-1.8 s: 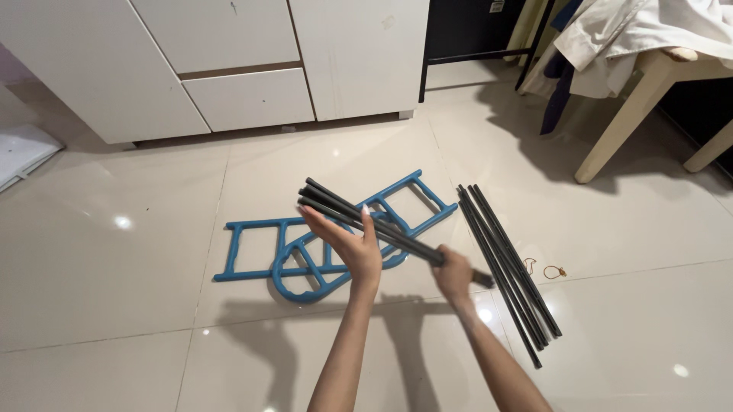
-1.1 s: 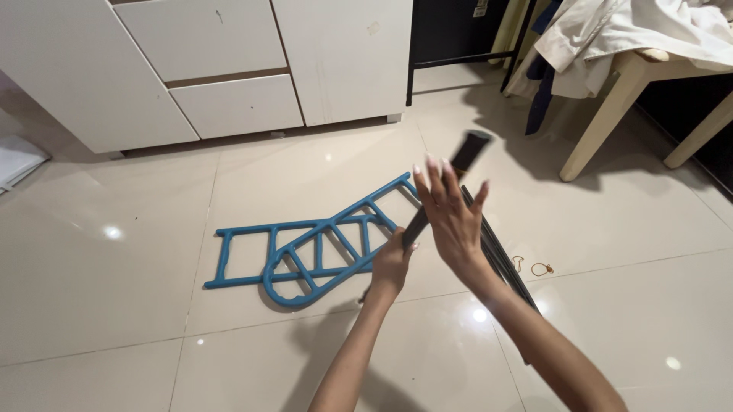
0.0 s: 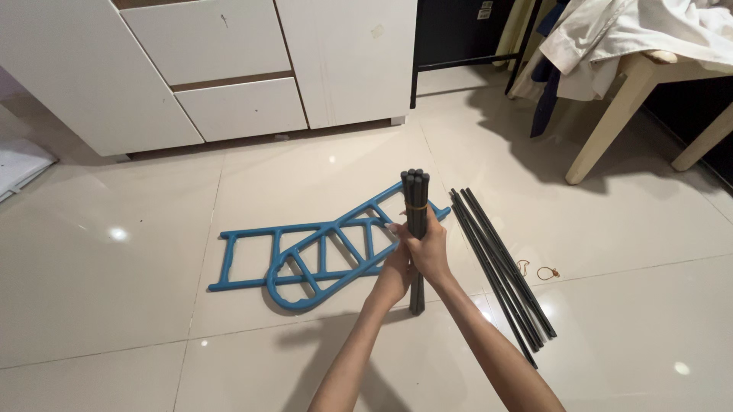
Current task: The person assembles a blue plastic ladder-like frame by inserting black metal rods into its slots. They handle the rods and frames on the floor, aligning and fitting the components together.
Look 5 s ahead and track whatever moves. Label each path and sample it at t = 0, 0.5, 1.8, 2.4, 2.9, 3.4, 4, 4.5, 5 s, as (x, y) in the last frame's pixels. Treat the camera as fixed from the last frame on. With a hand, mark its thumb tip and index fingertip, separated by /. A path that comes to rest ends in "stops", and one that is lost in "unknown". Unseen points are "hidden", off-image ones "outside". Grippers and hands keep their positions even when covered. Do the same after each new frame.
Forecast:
bundle of black rods: (417, 238) (416, 234) (419, 235) (419, 235) (415, 236) (407, 238) (404, 249) stops
orange rubber band: (416, 207) (422, 213) (425, 208) (426, 209) hidden hidden (398, 188) (395, 184) (419, 174)
left hand: (414, 259)/(417, 230) (414, 252)/(410, 239) (421, 213)/(416, 199) (421, 213)/(399, 192) (427, 203)/(435, 185) (412, 176)/(413, 167) (387, 174)/(394, 151) (393, 177)/(403, 163) (412, 180)/(414, 168)
right hand: (397, 225)/(405, 215) (401, 224)/(400, 214) (414, 222)/(417, 203) (411, 223)/(413, 213) (406, 220)/(412, 204) (397, 218)/(400, 207) (391, 228)/(394, 227) (388, 232)/(392, 237) (394, 250)/(386, 232)

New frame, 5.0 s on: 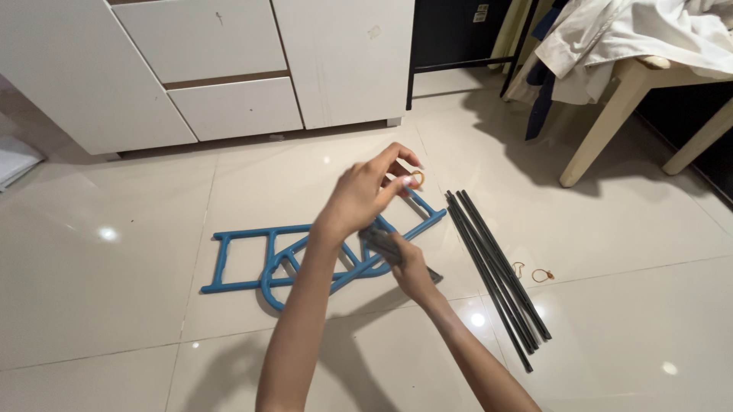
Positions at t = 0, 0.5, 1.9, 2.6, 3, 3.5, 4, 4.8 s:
bundle of black rods: (399, 252) (401, 251) (465, 249) (396, 242) (363, 242) (429, 262) (491, 269) (491, 265)
orange rubber band: (417, 179) (426, 187) (540, 279) stops
left hand: (409, 184)/(411, 172) (423, 191)/(425, 174) (467, 256)/(459, 264) (404, 247)/(406, 251) (385, 243)/(373, 242) (430, 263)/(424, 263) (490, 279)/(470, 261) (478, 288)/(470, 268)
right hand: (390, 254)/(382, 236) (390, 243)/(388, 236) (543, 277)/(542, 277) (422, 273)/(425, 251) (375, 290)/(371, 271) (431, 291)/(434, 287) (487, 293)/(498, 283) (491, 290)/(501, 274)

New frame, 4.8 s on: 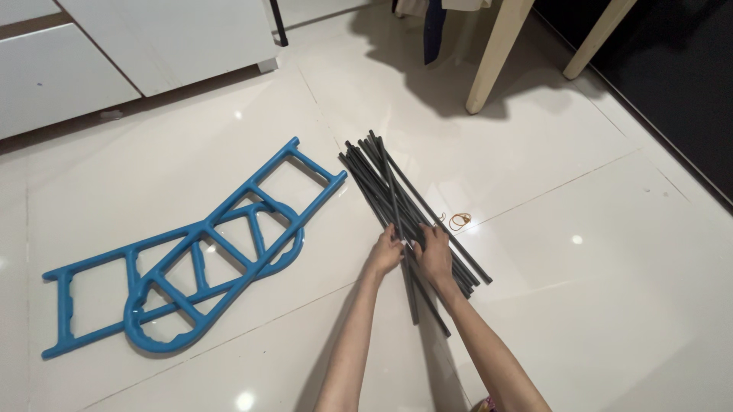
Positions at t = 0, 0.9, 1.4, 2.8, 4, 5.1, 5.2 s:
blue plastic ladder frame: (233, 247) (233, 247) (231, 242) (252, 223) (355, 239) (298, 268) (278, 272)
left hand: (402, 242)/(392, 221) (351, 258)/(352, 245) (269, 272)/(261, 254) (197, 287)/(186, 269) (260, 297)/(249, 288) (262, 265)/(254, 260) (245, 272)/(229, 269)
right hand: (414, 244)/(422, 225) (398, 245)/(402, 234) (313, 263)/(310, 243) (259, 252)/(259, 239) (374, 211)/(384, 201) (325, 236)/(326, 218) (304, 242)/(306, 225)

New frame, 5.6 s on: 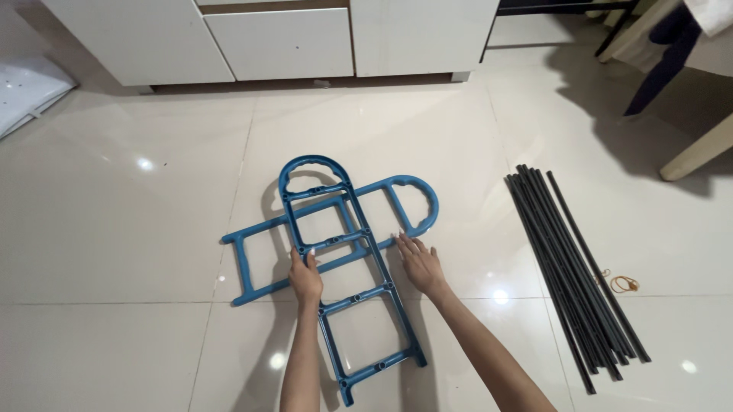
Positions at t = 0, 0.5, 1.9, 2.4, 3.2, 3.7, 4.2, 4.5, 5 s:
blue plastic ladder frame: (344, 270) (354, 268) (377, 274) (376, 273) (378, 266) (380, 279) (380, 282) (382, 280) (389, 286)
blue plastic ladder frame: (330, 232) (369, 237) (420, 192) (428, 196) (418, 181) stops
left hand: (311, 252)/(296, 245) (320, 261)/(312, 254) (341, 268)/(327, 266) (341, 271)/(330, 270) (358, 280)/(367, 254) (379, 301)/(396, 267) (437, 304)/(425, 270) (435, 304)/(424, 270) (476, 294)/(480, 269)
right hand: (407, 260)/(400, 235) (422, 268)/(423, 257) (466, 193)/(476, 186) (452, 278)/(454, 254) (436, 319)/(451, 280) (474, 284)/(489, 261) (477, 280)/(487, 258) (479, 284)/(487, 264) (560, 310)/(567, 292)

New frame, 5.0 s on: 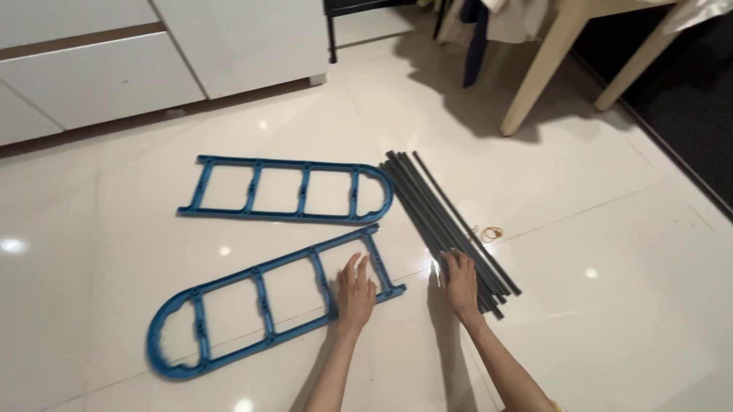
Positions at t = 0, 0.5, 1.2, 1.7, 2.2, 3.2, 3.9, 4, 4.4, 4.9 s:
single black metal rod: hidden hidden (433, 243) (426, 233) (369, 178) (457, 207) (466, 195) (461, 192) (436, 184) (389, 178)
left hand: (369, 281)/(366, 257) (429, 259)/(427, 240) (426, 251)/(422, 240) (422, 252)/(423, 248) (392, 229)/(390, 228) (334, 289)/(319, 265) (338, 282)/(325, 255) stops
right hand: (442, 270)/(443, 253) (451, 268)/(462, 254) (445, 267)/(455, 261) (449, 257)/(453, 253) (394, 253)/(396, 242) (380, 242)/(383, 240) (382, 237)/(387, 237) (382, 235)/(386, 235) (370, 236)/(374, 234) (359, 238)/(366, 237)

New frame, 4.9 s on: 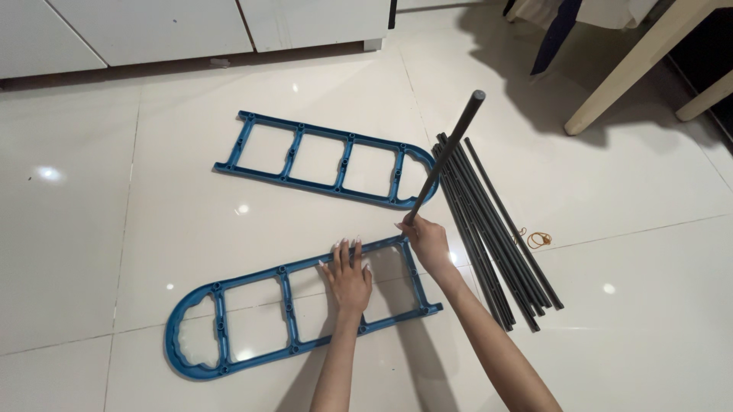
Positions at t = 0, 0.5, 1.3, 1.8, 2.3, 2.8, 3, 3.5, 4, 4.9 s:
single black metal rod: (442, 162) (450, 154) (457, 167) (443, 163) (437, 168) (463, 169) (456, 168) (420, 157) (426, 169) (423, 168)
left hand: (367, 269)/(357, 241) (367, 267)/(358, 241) (368, 266)/(358, 239) (382, 245)/(365, 227) (440, 182)/(430, 211) (446, 183)/(436, 204) (444, 182)/(437, 203) (427, 173)/(422, 205) (428, 182)/(424, 207) (393, 233)/(373, 214)
right hand: (399, 224)/(406, 223) (401, 222)/(406, 223) (401, 223)/(406, 224) (401, 227)/(404, 225) (412, 228)/(414, 220) (408, 229)/(411, 229) (412, 233)/(413, 231) (405, 231)/(411, 217) (393, 228)/(398, 227) (401, 213)/(395, 214)

